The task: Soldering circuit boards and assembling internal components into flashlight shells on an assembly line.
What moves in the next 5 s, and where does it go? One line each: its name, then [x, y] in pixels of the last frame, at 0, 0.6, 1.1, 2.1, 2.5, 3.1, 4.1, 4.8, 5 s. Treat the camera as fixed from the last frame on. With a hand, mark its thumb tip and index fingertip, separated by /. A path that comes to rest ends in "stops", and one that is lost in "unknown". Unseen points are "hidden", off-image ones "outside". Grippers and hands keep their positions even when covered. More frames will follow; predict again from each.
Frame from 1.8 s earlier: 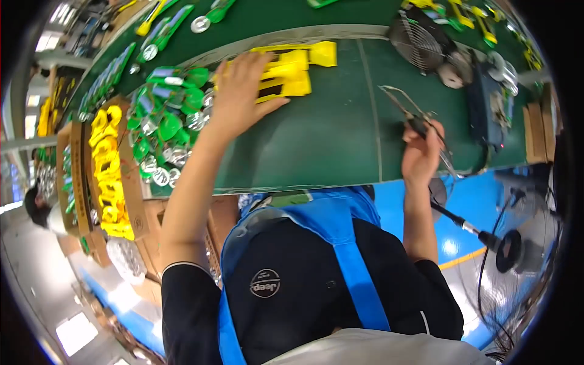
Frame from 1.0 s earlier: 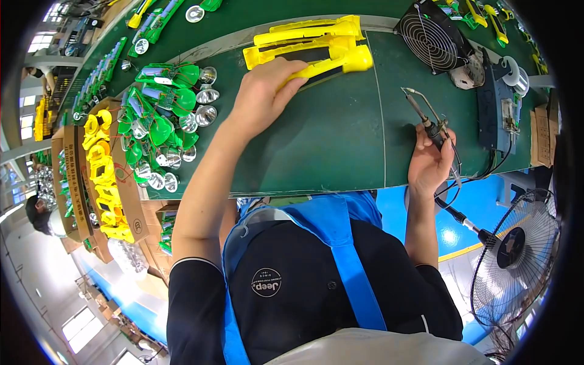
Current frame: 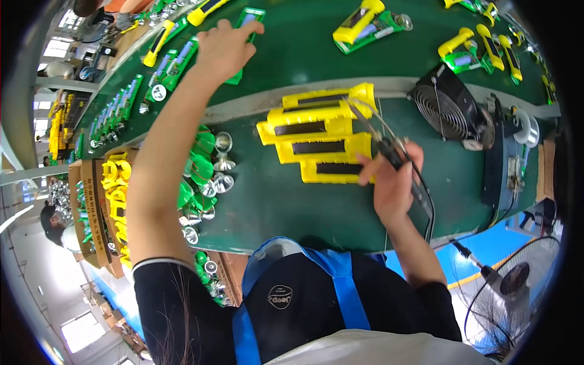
soldering iron with solder feed tube: [391, 151] [453, 216] [427, 211] [403, 221] [402, 223] [423, 204] [423, 184] [389, 189] [388, 190]
yellow flashlight shell with black panel: [339, 171] [341, 161] [341, 161] [341, 161] [341, 161] [341, 161] [353, 190] [349, 186] [348, 186]
green flashlight shell with battery, circuit board and reflector: [243, 44] [335, 216] [342, 207] [320, 217] stops
left hand: [246, 48]/[257, 29] [317, 227]/[319, 195] [345, 219]/[347, 215] [342, 204]/[339, 204] [342, 204]/[339, 205] [341, 203]/[339, 202] [322, 184]/[321, 183] stops
right hand: [410, 167]/[400, 144] [465, 234]/[461, 215] [443, 214]/[432, 210] [409, 221]/[412, 213] [409, 227]/[413, 217] [430, 217]/[432, 197] [434, 201]/[438, 177] [393, 184]/[394, 180] [391, 186]/[394, 181]

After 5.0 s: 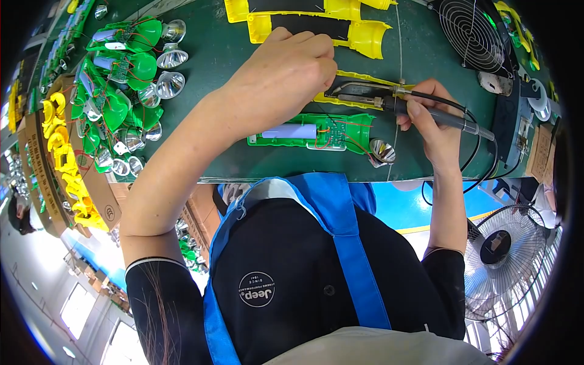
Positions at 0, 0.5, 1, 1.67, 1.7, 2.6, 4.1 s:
soldering iron with solder feed tube: [401, 106] [418, 105] [427, 105] [440, 92] [446, 95] [435, 110] [447, 112]
yellow flashlight shell with black panel: [351, 91] [357, 92] [368, 92] [346, 97] stops
left hand: [319, 84]/[317, 81] [317, 84]/[317, 81] [326, 91]/[327, 85] [349, 104]/[352, 98] [347, 102]/[350, 96] [346, 102]/[348, 99] [352, 96]/[345, 100]
right hand: [408, 101]/[408, 97] [432, 109]/[425, 100] [443, 116]/[434, 102] [458, 104]/[441, 88] [464, 105]/[447, 90] [441, 103]/[436, 99] [461, 109]/[449, 100]

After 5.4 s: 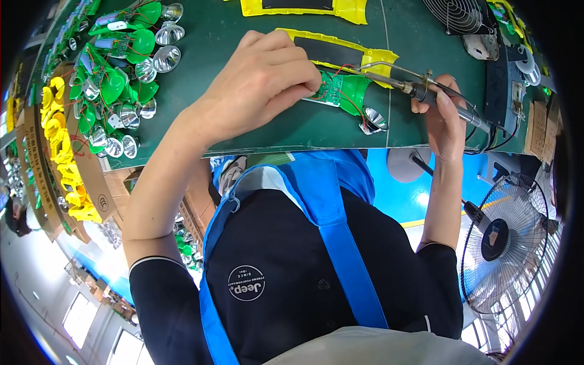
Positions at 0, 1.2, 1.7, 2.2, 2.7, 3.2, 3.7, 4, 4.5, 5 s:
soldering iron with solder feed tube: [425, 94] [390, 79] [406, 73] [406, 72] [420, 75] [441, 101] [428, 101] [422, 95] [426, 96] [412, 104]
left hand: [303, 89]/[310, 85] [275, 85]/[278, 71] [272, 93]/[274, 73] [279, 85]/[279, 77] [250, 66]/[250, 46] [221, 52]/[242, 35] [290, 93]/[306, 84] [267, 65]/[275, 56] [254, 56]/[262, 48] [309, 106]/[317, 99]
right hand: [444, 91]/[431, 86] [406, 87]/[398, 74] [422, 84]/[414, 71] [425, 84]/[414, 71] [439, 91]/[427, 72] [455, 114]/[445, 99] [448, 106]/[434, 95] [443, 100]/[428, 90] [444, 100]/[429, 92] [425, 99]/[415, 96]

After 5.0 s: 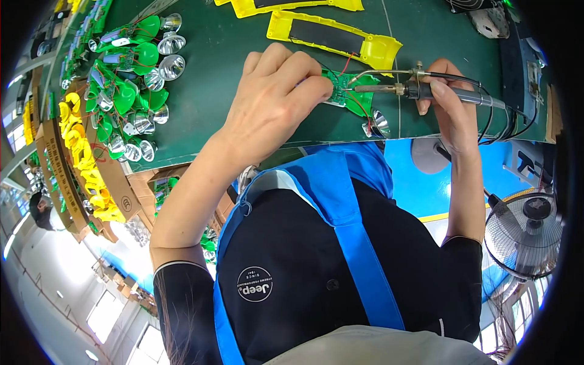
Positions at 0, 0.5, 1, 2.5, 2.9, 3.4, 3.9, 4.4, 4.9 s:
soldering iron with solder feed tube: [422, 90] [409, 90] [422, 94] [437, 50] [419, 52] [416, 51] [413, 52] [394, 32] [469, 71]
yellow flashlight shell with black panel: [333, 38] [333, 38] [333, 38] [325, 72] [308, 79] [267, 11] outside outside hidden
yellow flashlight shell with black panel: [296, 3] [296, 3] [296, 3] [363, 24] [356, 27] [366, 32] [363, 25] [343, 17] [344, 17]
green flashlight shell with battery, circuit board and reflector: [321, 87] [321, 87] [321, 87] [333, 91] [320, 107] [305, 11] outside outside hidden
green flashlight shell with battery, circuit board and reflector: hidden hidden hidden outside outside outside outside outside [314, 59]
left hand: [313, 100]/[320, 93] [314, 95]/[317, 92] [317, 95]/[321, 91] [298, 80]/[332, 78] [284, 86]/[322, 70] [242, 43]/outside unknown
right hand: [435, 84]/[425, 82] [415, 81]/[416, 81] [431, 87]/[425, 84] [422, 51]/[441, 35] [405, 48]/[425, 30] [395, 47]/[418, 29] [399, 67]/[417, 44] [385, 50]/[396, 22] [465, 92]/[480, 82]

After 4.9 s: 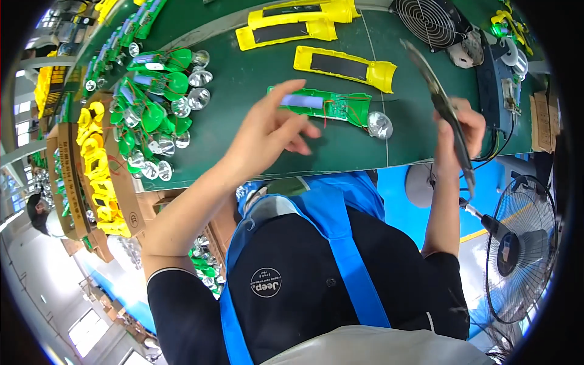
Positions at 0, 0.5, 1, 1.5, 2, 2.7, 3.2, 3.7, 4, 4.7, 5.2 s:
soldering iron with solder feed tube: [443, 104] [417, 133] [398, 135] [394, 134] [401, 133] [418, 123] [421, 115] [422, 115] [413, 124] [386, 128] [392, 127]
green flashlight shell with battery, circuit board and reflector: [321, 104] [325, 110] [311, 115] stops
left hand: [309, 126]/[305, 95] [331, 113]/[334, 103] [325, 114]/[327, 109] [323, 114]/[327, 109] [324, 115]/[326, 110] [323, 113]/[327, 109] [311, 117]/[311, 109] [312, 114]/[312, 110] stops
right hand: [440, 122]/[452, 112] [429, 131]/[422, 129] [406, 132]/[409, 131] [403, 135]/[407, 131] [411, 132]/[411, 127] [432, 126]/[425, 118] [436, 121]/[428, 112] [435, 118]/[427, 113] [428, 119]/[421, 116] [395, 126]/[399, 121] [402, 125]/[404, 120]

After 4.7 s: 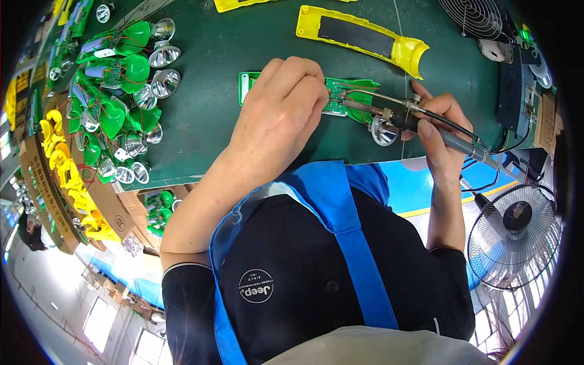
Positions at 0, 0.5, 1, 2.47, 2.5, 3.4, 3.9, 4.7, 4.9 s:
soldering iron with solder feed tube: [408, 120] [414, 119] [443, 112] [436, 83] [438, 80] [416, 79] [436, 77] [448, 50] [420, 44]
yellow flashlight shell with black panel: [362, 38] [362, 38] [362, 38] [382, 65] [380, 64] [370, 67] [374, 65] [380, 63] [356, 58]
left hand: [315, 102]/[318, 96] [314, 97]/[319, 96] [314, 101]/[316, 95] [320, 53]/[319, 51] [321, 53]/[322, 52] [330, 57]/[327, 56] [332, 54]/[329, 56] [338, 88]/[347, 82] [371, 83]/[372, 79]
right hand: [420, 123]/[422, 112] [429, 122]/[427, 111] [463, 118]/[451, 107] [426, 91]/[439, 79] [434, 94]/[446, 81] [424, 69]/[423, 70] [455, 82]/[443, 73] [466, 64]/[452, 45] [443, 60]/[428, 40]

